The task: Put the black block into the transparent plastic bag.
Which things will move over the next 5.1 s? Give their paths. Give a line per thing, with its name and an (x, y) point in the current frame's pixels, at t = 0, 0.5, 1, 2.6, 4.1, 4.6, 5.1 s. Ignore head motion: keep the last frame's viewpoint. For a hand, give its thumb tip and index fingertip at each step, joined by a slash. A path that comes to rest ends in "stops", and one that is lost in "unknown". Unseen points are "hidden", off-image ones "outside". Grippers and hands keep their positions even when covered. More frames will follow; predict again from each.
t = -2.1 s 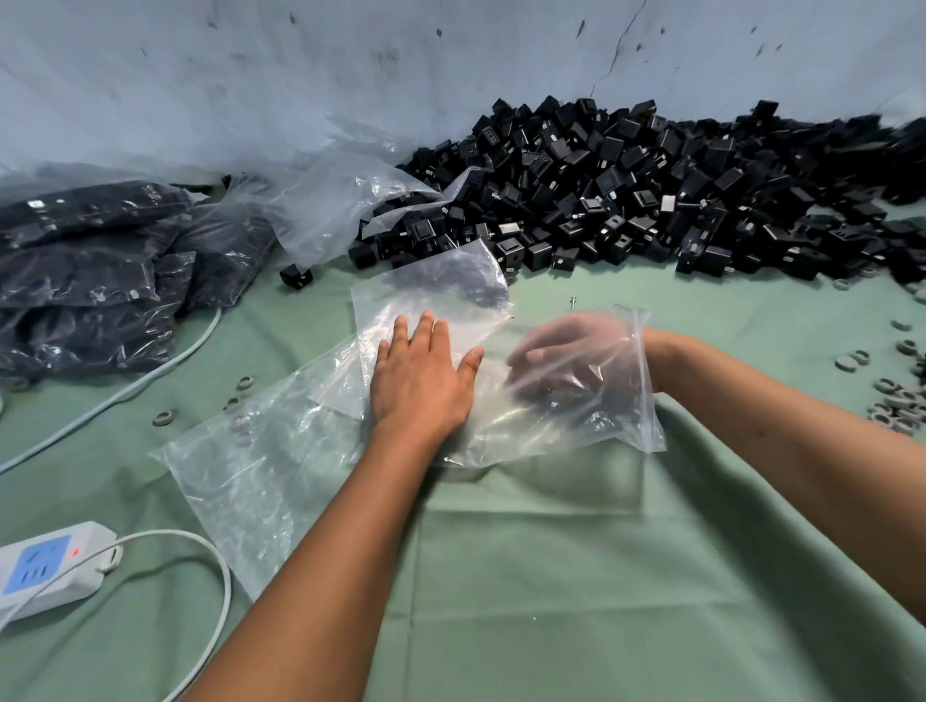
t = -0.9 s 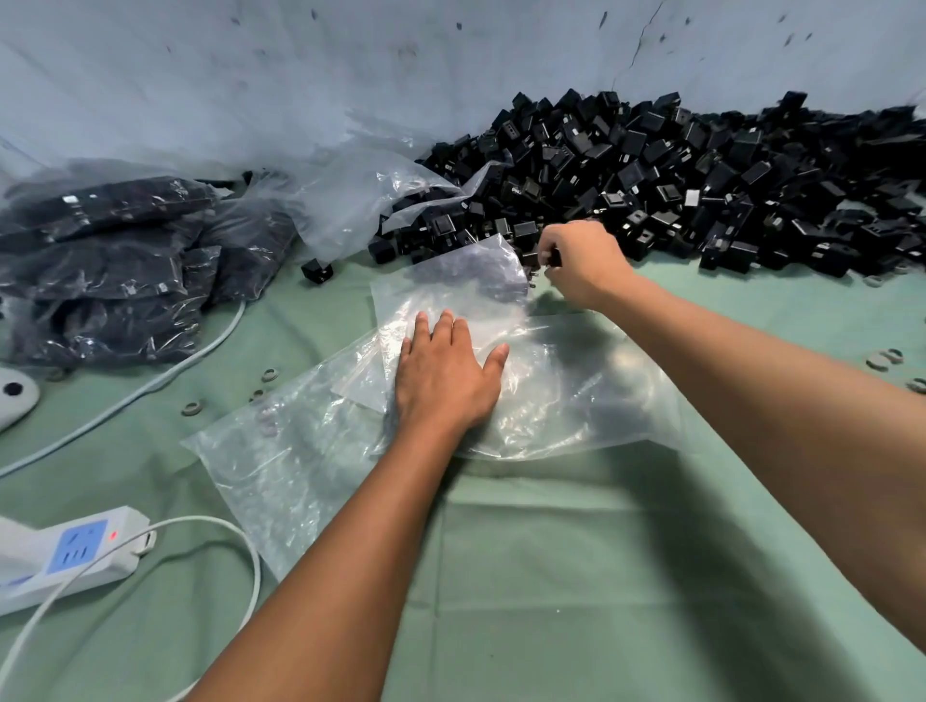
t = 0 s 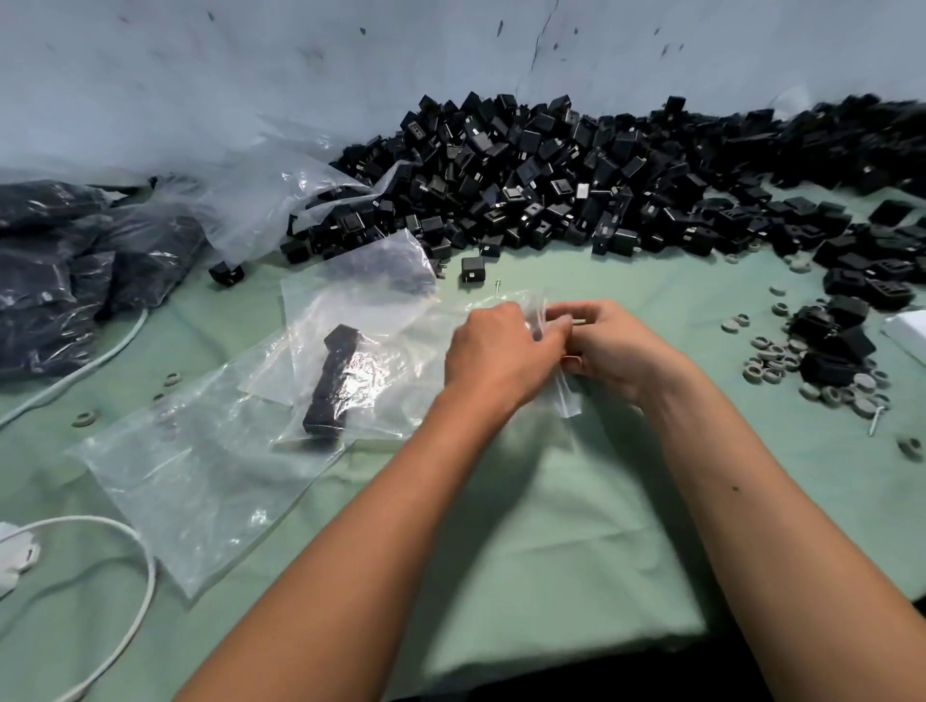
transparent zip bag: (434, 369) (441, 368) (478, 368) (468, 369) stops
black block: (539, 344) (490, 352) (440, 360) (354, 330) stops
left hand: (560, 314)/(517, 339) (547, 311)/(536, 321) (394, 285)/(399, 301) (321, 329)/(324, 317) (341, 319)/(337, 325) (338, 318)/(337, 324) (310, 308)/(329, 318)
right hand: (544, 337)/(528, 328) (531, 336)/(512, 346) (488, 352)/(486, 365) (408, 339)/(391, 332) (375, 381)/(373, 380) (377, 406)/(398, 391) (362, 399)/(392, 383)

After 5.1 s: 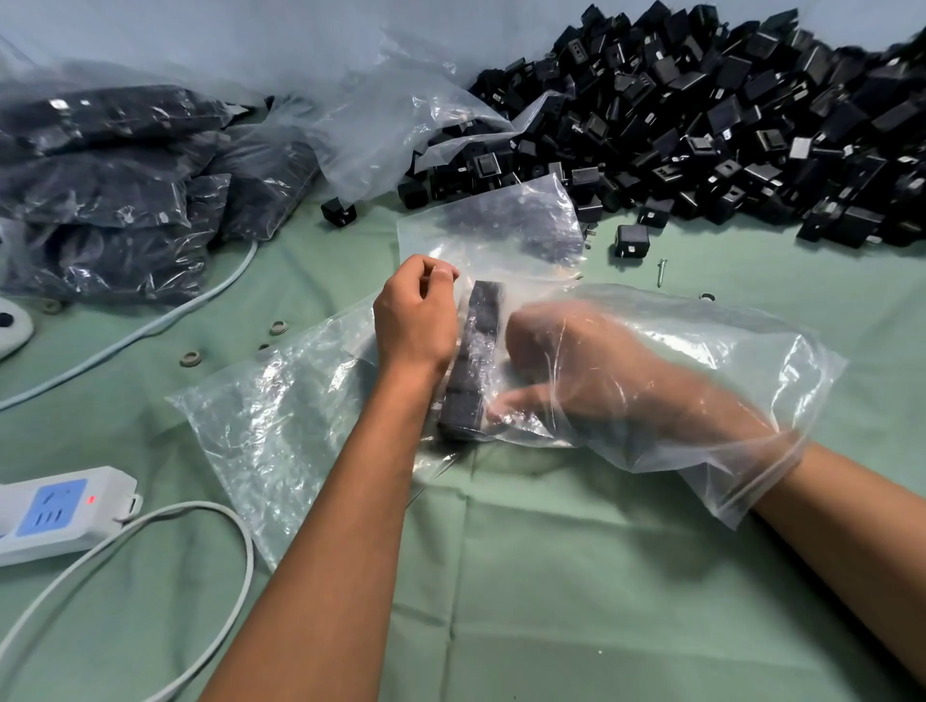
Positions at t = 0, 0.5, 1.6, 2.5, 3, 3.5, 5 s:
transparent zip bag: (622, 376) (631, 374) (629, 371) (583, 368) (601, 369) (635, 368) (647, 391)
black block: (631, 242) (631, 242) (629, 243) hidden hidden (549, 428) hidden
left hand: (437, 267)/(456, 282) (503, 269)/(491, 243) (556, 327)/(504, 263) (829, 319)/(733, 341) (836, 344)/(823, 345) (582, 228)/(580, 280) (566, 339)/(529, 286)
right hand: (495, 395)/(533, 381) (525, 339)/(512, 331) (643, 255)/(616, 213) (831, 413)/(800, 391) (746, 393)/(732, 399) (566, 417)/(540, 387) (764, 456)/(741, 466)

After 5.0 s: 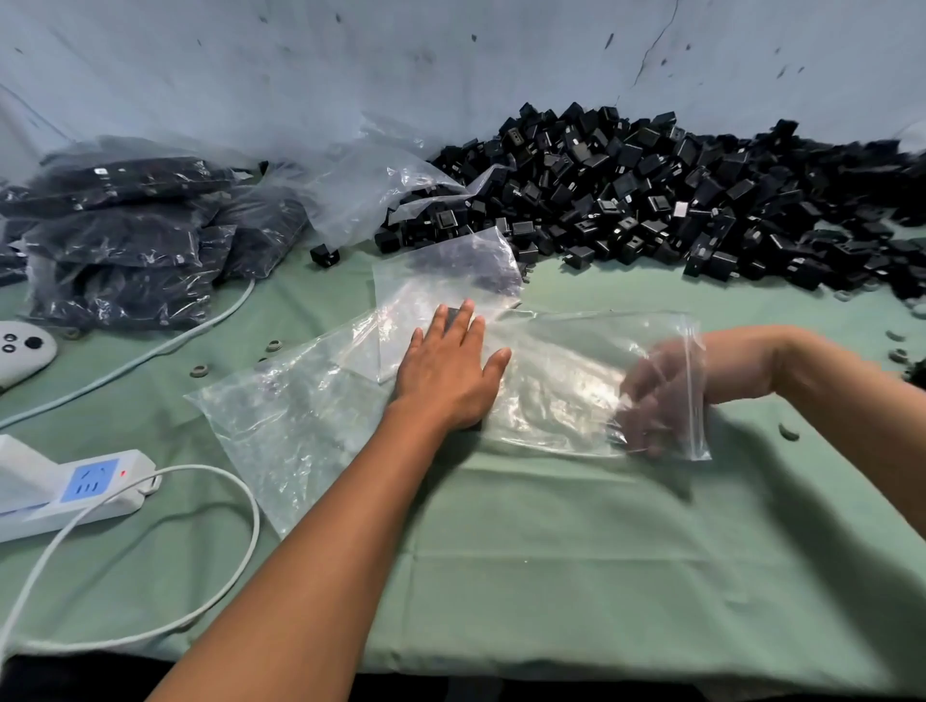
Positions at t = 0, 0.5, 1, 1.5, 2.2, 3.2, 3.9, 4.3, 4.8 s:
transparent zip bag: (564, 384) (556, 382) (556, 382) (556, 382) (558, 381) (559, 371) (550, 368) (559, 378) (551, 379)
black block: (528, 256) (528, 256) (515, 272) (598, 259) (602, 371) (495, 371) (467, 394) hidden hidden
left hand: (504, 346)/(477, 309) (502, 347)/(465, 312) (505, 351)/(467, 312) (509, 352)/(470, 312) (502, 351)/(467, 314) (480, 325)/(459, 302) (452, 321)/(454, 305) (476, 348)/(459, 305) (477, 344)/(460, 307)
right hand: (642, 422)/(628, 431) (669, 243)/(661, 263) (521, 294)/(505, 278) (581, 270)/(590, 263) (614, 389)/(589, 358) (504, 375)/(491, 364) (482, 369)/(497, 391) (603, 363)/(595, 369) (524, 272)/(528, 263)

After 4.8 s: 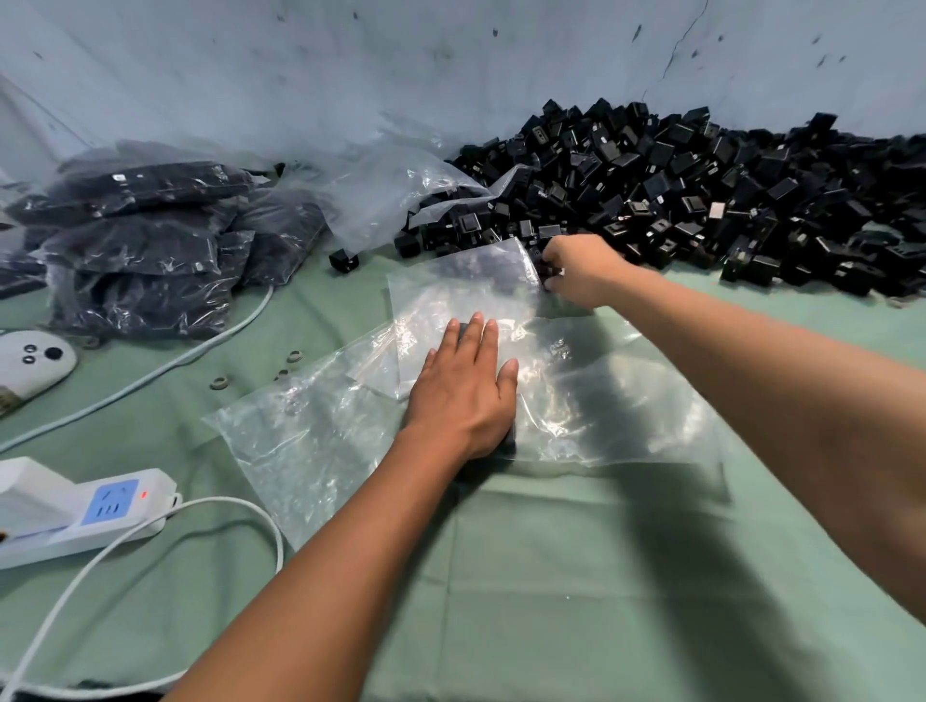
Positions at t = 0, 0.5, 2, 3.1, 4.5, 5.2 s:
black block: (551, 268) (706, 288) (545, 375) (512, 363) (507, 378) (507, 378)
left hand: (508, 358)/(489, 317) (505, 368)/(491, 318) (505, 368)/(492, 317) (506, 366)/(490, 318) (479, 324)/(454, 289) (520, 346)/(492, 301)
right hand: (553, 279)/(556, 268) (692, 281)/(675, 269) (541, 379)/(537, 380) (513, 361)/(507, 363) (542, 349)/(538, 337) (558, 277)/(544, 284)

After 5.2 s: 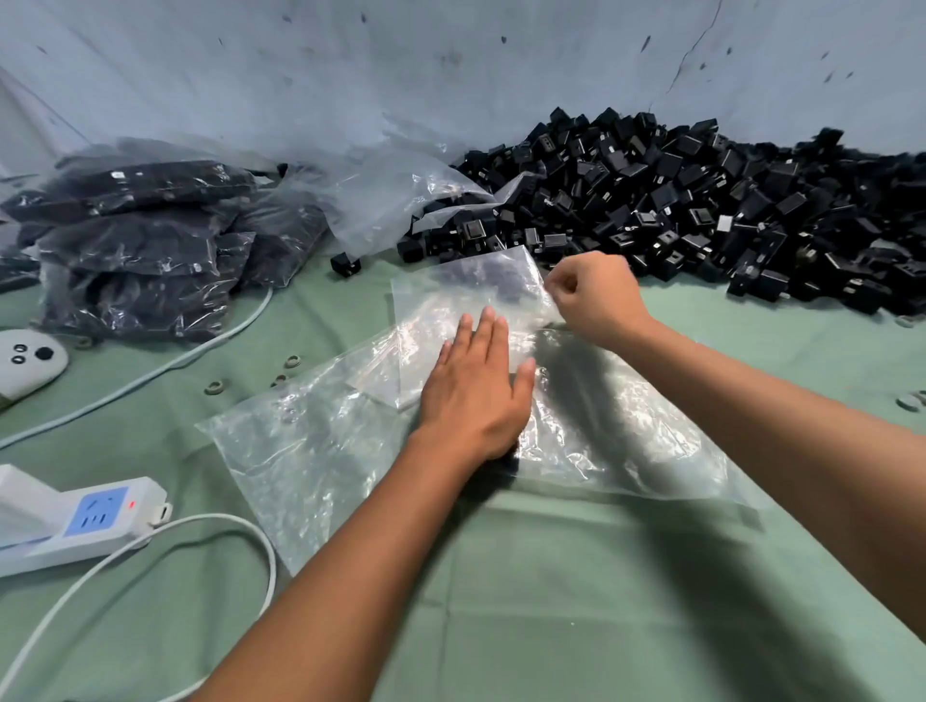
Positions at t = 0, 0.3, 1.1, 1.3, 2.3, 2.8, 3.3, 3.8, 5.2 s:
black block: (552, 272) (548, 272) (788, 368) (779, 392) (598, 377) (516, 370) hidden hidden (514, 372)
left hand: (525, 358)/(497, 311) (527, 368)/(496, 320) (762, 410)/(692, 385) (715, 409)/(693, 395) (588, 307)/(581, 334) (519, 378)/(504, 371) (541, 374)/(511, 326) (542, 378)/(510, 327) (740, 396)/(719, 394)
right hand: (565, 288)/(550, 294) (562, 289)/(544, 256) (771, 388)/(755, 362) (753, 408)/(757, 368) (573, 395)/(560, 387) (531, 370)/(520, 367) (556, 381)/(537, 368) (736, 317)/(724, 320) (743, 464)/(723, 457)

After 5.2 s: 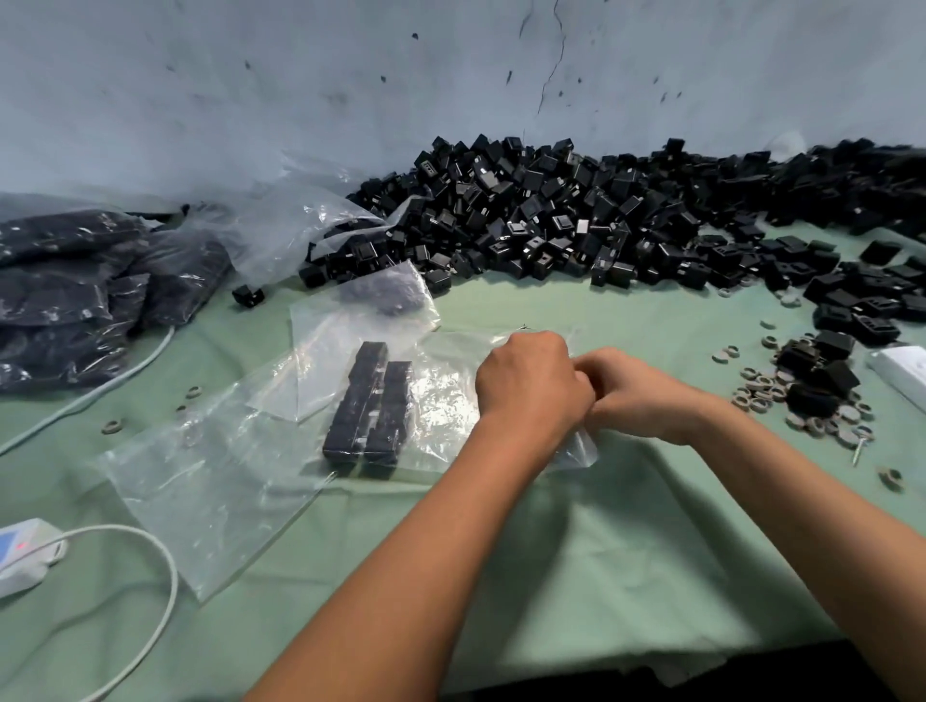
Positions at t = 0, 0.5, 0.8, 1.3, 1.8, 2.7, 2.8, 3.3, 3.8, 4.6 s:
black block: (599, 274) (599, 274) (599, 274) (599, 274) (599, 274) (599, 274) (599, 274) (602, 272) (616, 354) hidden
left hand: (566, 365)/(554, 366) (566, 340)/(547, 351) (518, 324)/(511, 344) (405, 365)/(393, 362) (405, 366)/(377, 358) (427, 364)/(406, 326) (430, 366)/(407, 326) (435, 371)/(406, 327) (439, 365)/(409, 331) (569, 371)/(559, 366)

